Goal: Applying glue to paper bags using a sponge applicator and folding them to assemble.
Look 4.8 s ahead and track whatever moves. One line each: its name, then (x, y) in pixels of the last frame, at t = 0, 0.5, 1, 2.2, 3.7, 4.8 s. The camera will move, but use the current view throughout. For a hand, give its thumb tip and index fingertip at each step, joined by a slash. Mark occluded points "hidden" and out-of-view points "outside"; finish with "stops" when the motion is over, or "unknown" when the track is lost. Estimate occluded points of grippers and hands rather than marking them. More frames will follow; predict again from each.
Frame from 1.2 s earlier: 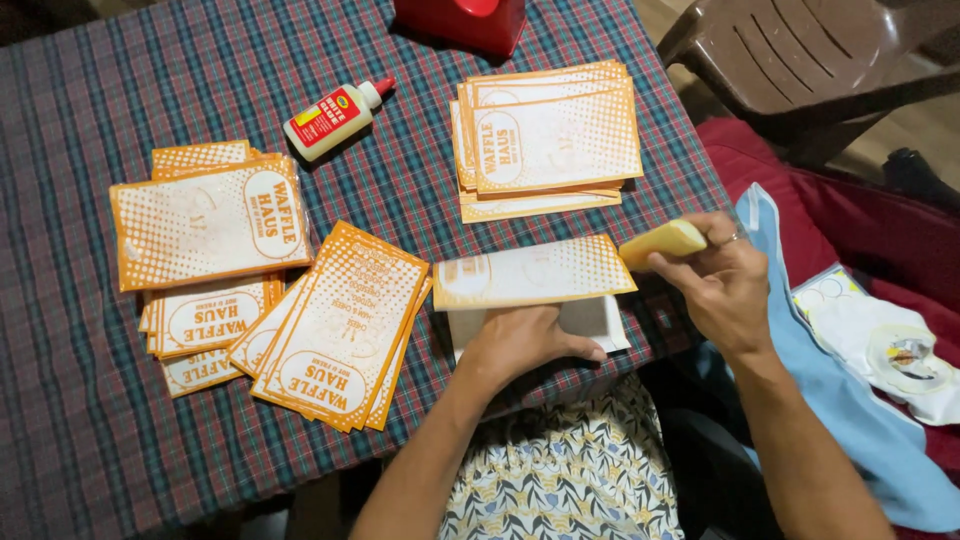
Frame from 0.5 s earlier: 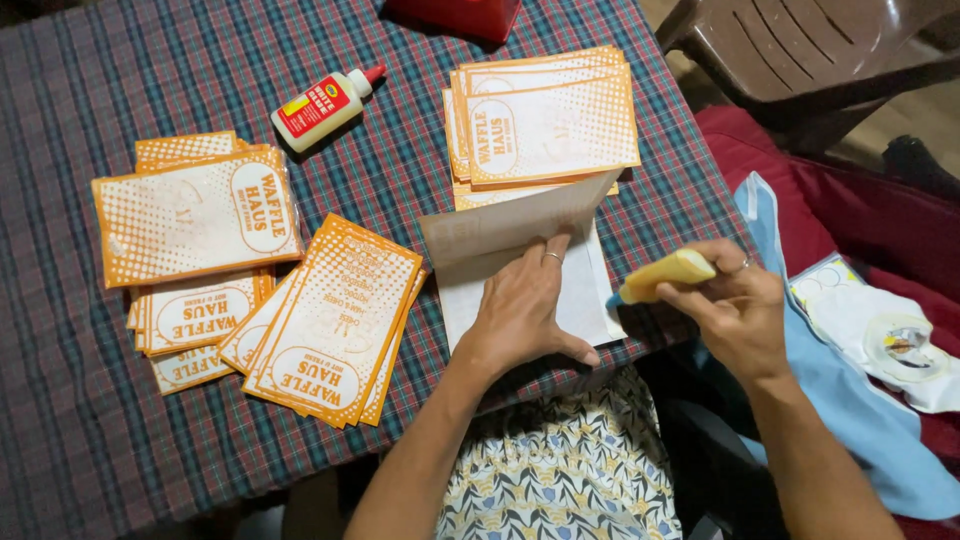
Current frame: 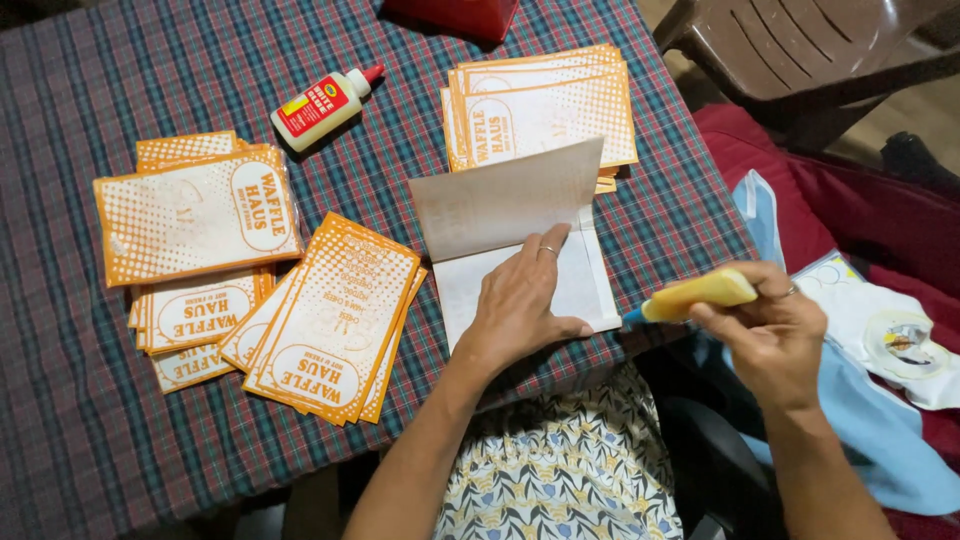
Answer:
yellow glue bottle with blue nozzle: (693, 295) (622, 320) (498, 347) (686, 264) (682, 254) (682, 254)
orange and white Waffle Haus paper bag: (514, 247) (513, 242) (516, 238) (536, 289) (526, 291) (528, 294)
left hand: (592, 337)/(564, 226) (554, 321)/(563, 239) (550, 269)/(564, 244) (559, 352)/(547, 332) (482, 350)/(496, 343) (553, 309)/(556, 267)
right hand: (696, 308)/(717, 278) (623, 332)/(634, 309) (491, 355)/(490, 330) (676, 288)/(676, 280) (611, 338)/(601, 324) (619, 323)/(582, 244)

